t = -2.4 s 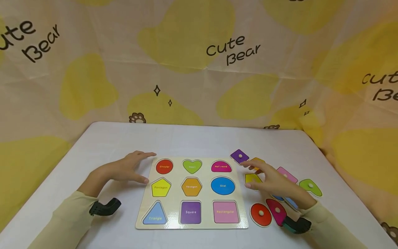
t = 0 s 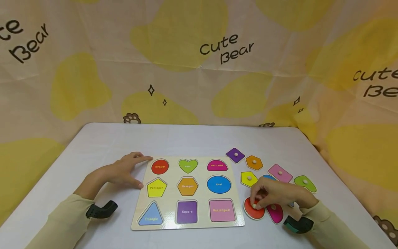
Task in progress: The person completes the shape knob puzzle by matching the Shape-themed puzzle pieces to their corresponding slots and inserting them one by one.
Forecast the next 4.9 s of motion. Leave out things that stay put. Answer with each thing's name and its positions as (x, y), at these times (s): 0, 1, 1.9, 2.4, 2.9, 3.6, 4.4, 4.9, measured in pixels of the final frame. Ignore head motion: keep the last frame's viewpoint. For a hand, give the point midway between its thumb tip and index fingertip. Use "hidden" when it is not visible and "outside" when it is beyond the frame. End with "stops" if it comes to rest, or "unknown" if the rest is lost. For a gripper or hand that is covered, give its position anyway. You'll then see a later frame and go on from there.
red circle puzzle piece: (254, 208) (245, 184) (229, 172) (221, 170) (213, 170) (199, 171) (187, 169) (180, 168)
right hand: (252, 208) (244, 185) (228, 172) (220, 169) (210, 169) (197, 169) (185, 168) (177, 167)

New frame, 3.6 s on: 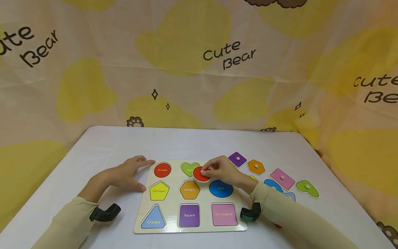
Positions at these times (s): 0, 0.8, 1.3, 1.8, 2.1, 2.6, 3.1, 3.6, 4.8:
red circle puzzle piece: (201, 174) (190, 172) (182, 171) (175, 171) (172, 167) (168, 165) (164, 166) (162, 166) (162, 169)
right hand: (199, 172) (187, 171) (180, 170) (173, 169) (170, 165) (165, 164) (161, 164) (159, 165) (159, 168)

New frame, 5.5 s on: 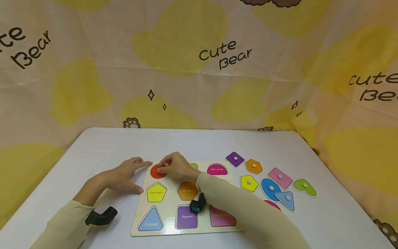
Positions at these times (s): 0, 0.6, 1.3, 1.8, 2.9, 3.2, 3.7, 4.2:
right hand: (155, 170) (156, 165) (162, 165) (174, 167) (210, 165) (220, 165) (237, 165) (252, 166)

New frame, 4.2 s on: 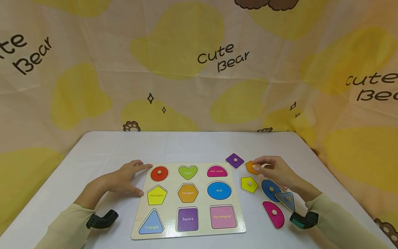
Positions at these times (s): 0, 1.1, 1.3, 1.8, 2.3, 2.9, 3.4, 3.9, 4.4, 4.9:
green heart puzzle piece: (305, 187) (305, 187) (305, 187) (305, 187) (305, 187) (305, 184) (299, 180) (288, 179) (276, 176) (266, 174)
right hand: (252, 167) (284, 170) (290, 172) (301, 183) (301, 187) (305, 184) (298, 179) (287, 178) (274, 176) (265, 174)

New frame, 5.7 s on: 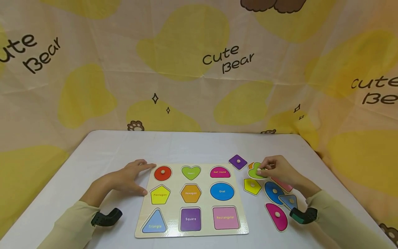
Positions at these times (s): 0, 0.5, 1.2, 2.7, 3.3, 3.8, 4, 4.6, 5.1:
green heart puzzle piece: (257, 171) (247, 170) (231, 170) (200, 169) (190, 171) stops
right hand: (256, 172) (246, 172) (229, 170) (199, 168) (190, 171) stops

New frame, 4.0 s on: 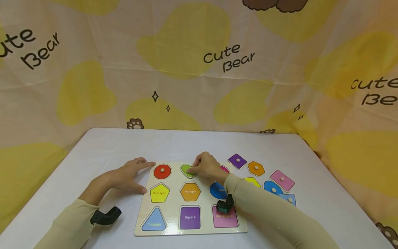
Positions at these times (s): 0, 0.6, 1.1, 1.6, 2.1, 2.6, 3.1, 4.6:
right hand: (188, 171) (188, 172) (189, 172) (192, 166) (198, 167) (213, 163) (230, 169) (265, 199)

